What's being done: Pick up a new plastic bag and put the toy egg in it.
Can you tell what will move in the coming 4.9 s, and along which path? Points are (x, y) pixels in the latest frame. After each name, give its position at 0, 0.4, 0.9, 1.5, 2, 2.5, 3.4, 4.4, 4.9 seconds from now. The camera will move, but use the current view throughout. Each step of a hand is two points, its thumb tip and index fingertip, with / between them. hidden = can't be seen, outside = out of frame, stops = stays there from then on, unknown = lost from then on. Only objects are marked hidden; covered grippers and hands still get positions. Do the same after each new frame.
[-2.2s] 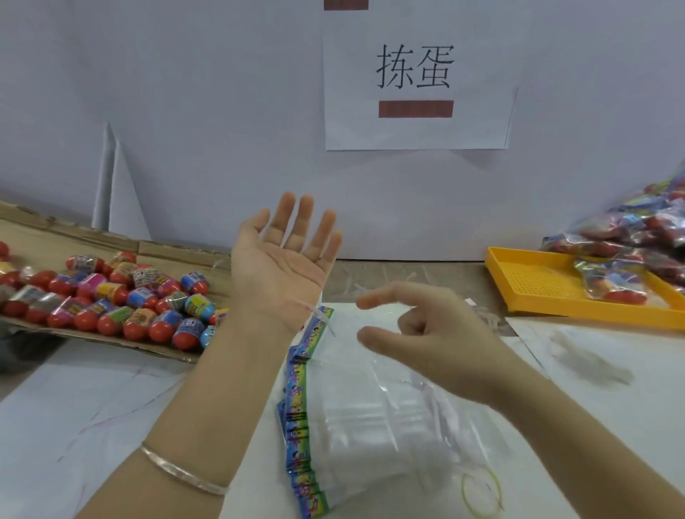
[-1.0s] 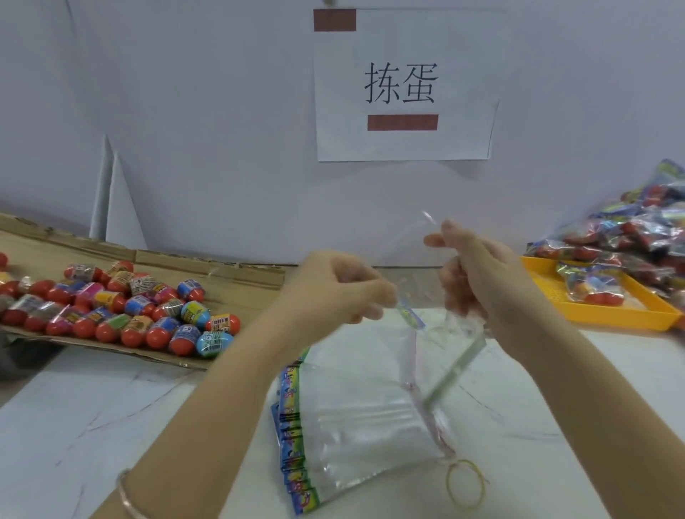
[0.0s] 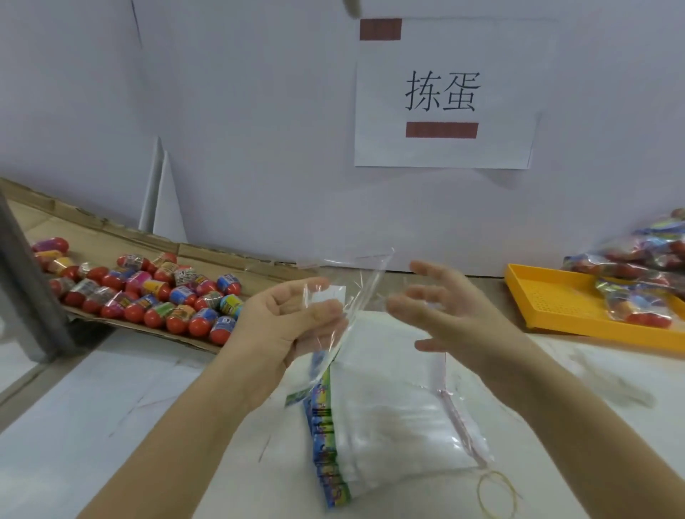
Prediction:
clear plastic bag with colorful header: (337, 316) (302, 308) (312, 330) (243, 305) (239, 320) (272, 323) (293, 327) (274, 326) (274, 353)
red toy egg with brown wrapper: (258, 318) (258, 318) (258, 318) (258, 318) (276, 287) (310, 230) (302, 291) (305, 275) (302, 295)
left hand: (333, 316)/(329, 288) (275, 290)/(322, 303) (310, 329)/(293, 293) (232, 291)/(250, 291) (244, 317)/(246, 310) (285, 328)/(272, 317) (304, 333)/(296, 318) (300, 312)/(267, 270) (294, 315)/(295, 306)
right hand: (383, 310)/(400, 262) (339, 303)/(334, 290) (361, 252)/(300, 304) (317, 312)/(305, 305) (278, 313)/(267, 332) (320, 223)/(323, 212) (302, 271)/(302, 271) (309, 266)/(309, 254) (310, 280)/(297, 278)

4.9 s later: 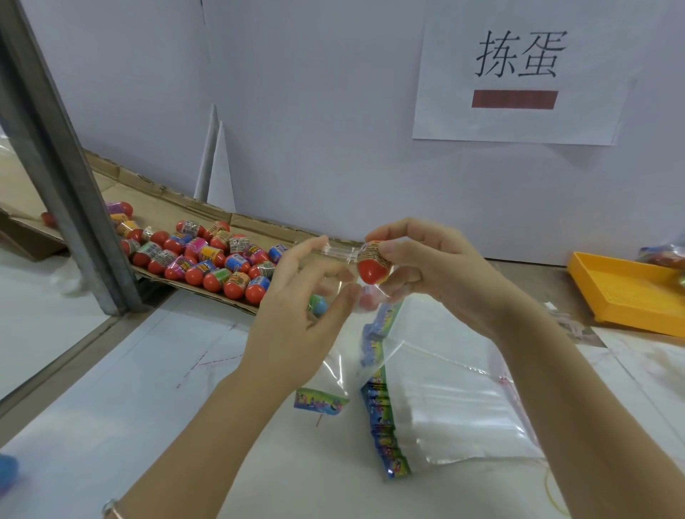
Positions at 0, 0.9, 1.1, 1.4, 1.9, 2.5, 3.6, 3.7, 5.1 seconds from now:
clear plastic bag with colorful header: (340, 321) (340, 308) (350, 292) (339, 272) (341, 272) (344, 277) (368, 273) (367, 275) (330, 261)
red toy egg with brown wrapper: (372, 263) (341, 326) (347, 324) (314, 282) (328, 287) (328, 286) (344, 286) (344, 286) (307, 278)
red toy egg with pink wrapper: (368, 299) (368, 299) (368, 299) (368, 299) (371, 296) (439, 215) (365, 266) (365, 263) (346, 260)
left hand: (363, 284)/(362, 275) (344, 249)/(339, 253) (373, 300)/(322, 229) (345, 296)/(345, 286) (348, 285)/(358, 282) (348, 289)/(340, 265) (366, 294)/(370, 266) (366, 294)/(370, 262) (350, 286)/(338, 235)
right hand: (376, 250)/(363, 248) (345, 304)/(356, 225) (347, 276)/(363, 216) (395, 244)/(391, 216) (379, 322)/(365, 282) (427, 210)/(430, 200) (364, 253)/(406, 158) (345, 271)/(383, 192) unknown

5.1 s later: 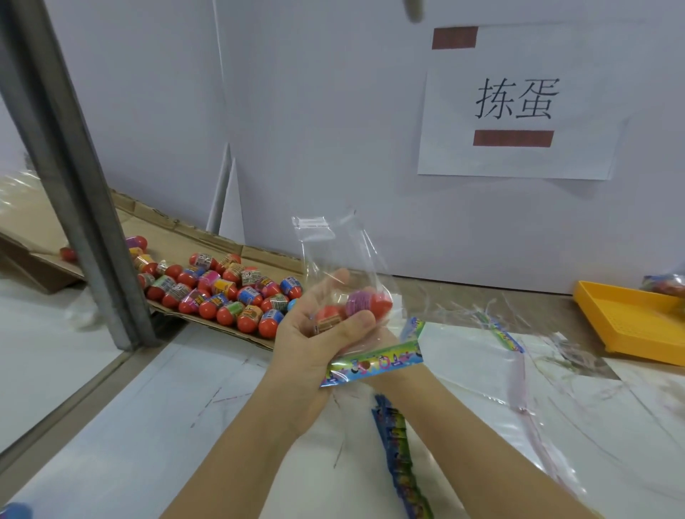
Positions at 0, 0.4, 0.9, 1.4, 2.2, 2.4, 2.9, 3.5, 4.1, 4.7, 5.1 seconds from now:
clear plastic bag with colorful header: (348, 300) (383, 322) (390, 337) (377, 339) (295, 286) (306, 299) (348, 330) (360, 332) (361, 334) (375, 333) (370, 337)
red toy egg with brown wrapper: (330, 320) (355, 343) (362, 349) (359, 365) (291, 309) (295, 323) hidden hidden (340, 365) (348, 353) (340, 351)
red toy egg with pink wrapper: (368, 304) (394, 341) (399, 357) (392, 359) (325, 309) (328, 319) (356, 363) (365, 364) (371, 370) (390, 372) (380, 371)
blue toy egg with green wrapper: hidden (452, 204) (395, 297) (365, 313) (281, 269) (289, 280) (340, 316) (347, 316) (370, 343) (378, 340) (366, 330)
red toy egg with blue wrapper: hidden hidden hidden hidden (363, 354) (361, 356) (416, 242) (385, 282) (387, 314) (387, 314) (368, 296)
left hand: (369, 326)/(354, 273) (403, 355)/(383, 297) (399, 353)/(392, 324) (394, 328)/(390, 324) (294, 275)/(306, 269) (304, 285)/(312, 283) (364, 324)/(358, 310) (368, 323)/(366, 311) (366, 325)/(372, 311) (399, 366)/(387, 329) (379, 351)/(386, 337)

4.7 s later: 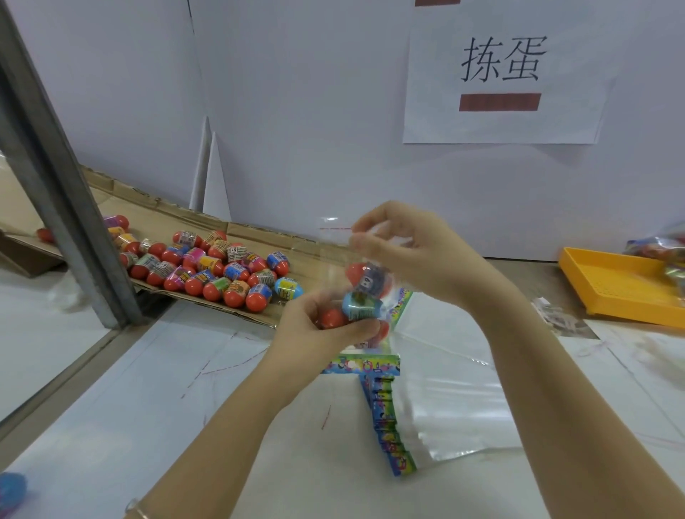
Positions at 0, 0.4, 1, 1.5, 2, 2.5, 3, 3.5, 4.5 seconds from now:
clear plastic bag with colorful header: (359, 300) (354, 304) (357, 309) (351, 298) (354, 307) (357, 304) (352, 296) (357, 305) (325, 284)
red toy egg with brown wrapper: (332, 320) (324, 318) (327, 328) (330, 336) (337, 314) (334, 336) (339, 326) (348, 337) (315, 317)
red toy egg with pink wrapper: (371, 334) (362, 333) (365, 342) (363, 333) (362, 335) (361, 343) (375, 321) (383, 331) (349, 307)
blue toy egg with green wrapper: (362, 306) (350, 297) (368, 320) (365, 306) (373, 308) (370, 317) (367, 298) (372, 306) (335, 282)
red toy egg with blue wrapper: (369, 279) (350, 263) (360, 291) (363, 274) (356, 275) (348, 282) (332, 281) (334, 293) (297, 270)
left hand: (383, 331)/(372, 296) (365, 318)/(370, 303) (373, 312)/(370, 293) (356, 297)/(354, 268) (375, 323)/(364, 280) (359, 295)/(363, 281) (335, 271)/(345, 268) (325, 270)/(332, 266) (307, 262)/(284, 237)
right hand: (345, 236)/(351, 228) (343, 279)/(338, 238) (349, 269)/(337, 246) (380, 230)/(366, 241) (358, 281)/(358, 263) (350, 270)/(339, 257) (358, 258)/(361, 257) (363, 258)/(370, 264) (344, 295)/(336, 263)

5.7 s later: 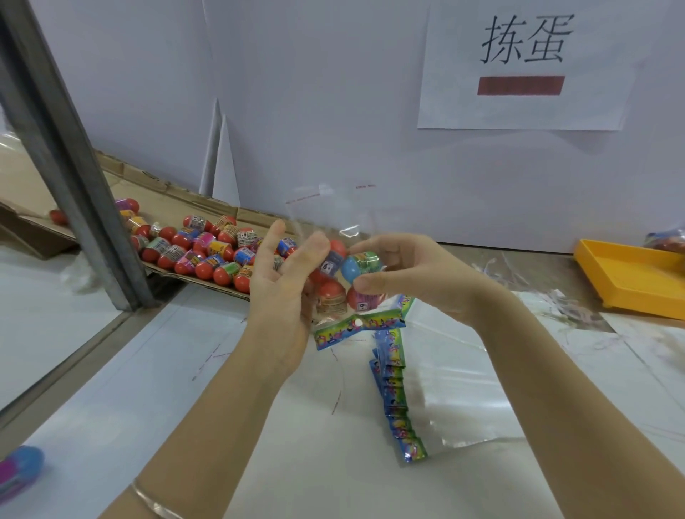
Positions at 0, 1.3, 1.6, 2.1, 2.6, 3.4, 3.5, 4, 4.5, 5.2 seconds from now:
clear plastic bag with colorful header: (345, 268) (334, 269) (340, 271) (351, 292) (351, 295) (361, 302) (361, 300) (367, 301) (357, 296) (342, 274)
red toy egg with brown wrapper: (331, 299) (328, 299) (336, 303) (332, 319) (338, 324) (346, 331) (346, 331) (350, 329) (346, 324) (340, 304)
red toy egg with pink wrapper: (366, 297) (363, 284) (368, 287) (365, 317) (361, 319) (376, 331) (375, 330) (382, 329) (383, 323) (374, 292)
blue toy egg with green wrapper: (362, 266) (344, 243) (338, 244) (358, 250) (364, 258) (377, 271) (376, 275) (373, 280) (364, 295) (356, 264)
red toy egg with blue wrapper: (330, 261) (314, 265) (311, 265) (320, 268) (329, 274) (346, 284) (345, 282) (340, 282) (327, 278) (325, 268)
left hand: (324, 239)/(297, 220) (312, 245)/(329, 242) (353, 257)/(330, 235) (355, 266)/(349, 243) (364, 269)/(352, 244) (376, 282)/(362, 248) (375, 280)/(363, 247) (375, 281)/(370, 263) (363, 272)/(362, 255) (318, 244)/(338, 242)
right hand: (353, 286)/(345, 257) (354, 249)/(342, 263) (354, 246)/(346, 262) (359, 232)/(357, 237) (360, 242)/(363, 239) (372, 245)/(375, 237) (367, 254)/(368, 256) (378, 257)/(368, 243) (358, 275)/(355, 239) (369, 292)/(364, 252)

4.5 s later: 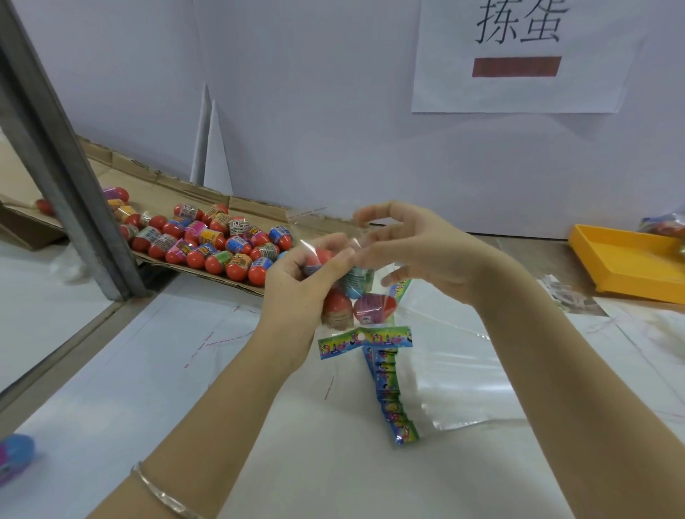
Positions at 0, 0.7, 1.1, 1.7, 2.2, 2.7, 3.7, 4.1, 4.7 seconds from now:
clear plastic bag with colorful header: (348, 281) (333, 260) (330, 261) (325, 267) (330, 267) (332, 263) (335, 270) (346, 280) (346, 274)
red toy egg with brown wrapper: (337, 310) (331, 291) (335, 295) (334, 306) (332, 306) (330, 306) stops
red toy egg with pink wrapper: (375, 308) (365, 278) (362, 267) (361, 276) (365, 274) (361, 263) (357, 289) (362, 300) (360, 298)
blue toy egg with green wrapper: (355, 280) (347, 250) (339, 254) (331, 257) (338, 256) (334, 235) (342, 244) (349, 260) (354, 261)
red toy egg with blue wrapper: (318, 264) (316, 254) (312, 270) (302, 266) (307, 262) (308, 257) (310, 257) (323, 272) (325, 260)
left hand: (354, 257)/(353, 241) (308, 230)/(328, 227) (327, 228)/(347, 230) (360, 271)/(324, 224) (363, 271)/(330, 224) (361, 265)/(341, 240) (360, 259)/(343, 233) (381, 297)/(356, 241) (319, 232)/(344, 228)
right hand: (348, 260)/(346, 225) (360, 277)/(356, 238) (368, 279)/(359, 264) (348, 302)/(342, 276) (346, 300)/(336, 284) (347, 300)/(338, 284) (368, 252)/(349, 227) (338, 246)/(345, 240) (356, 224)/(359, 230)

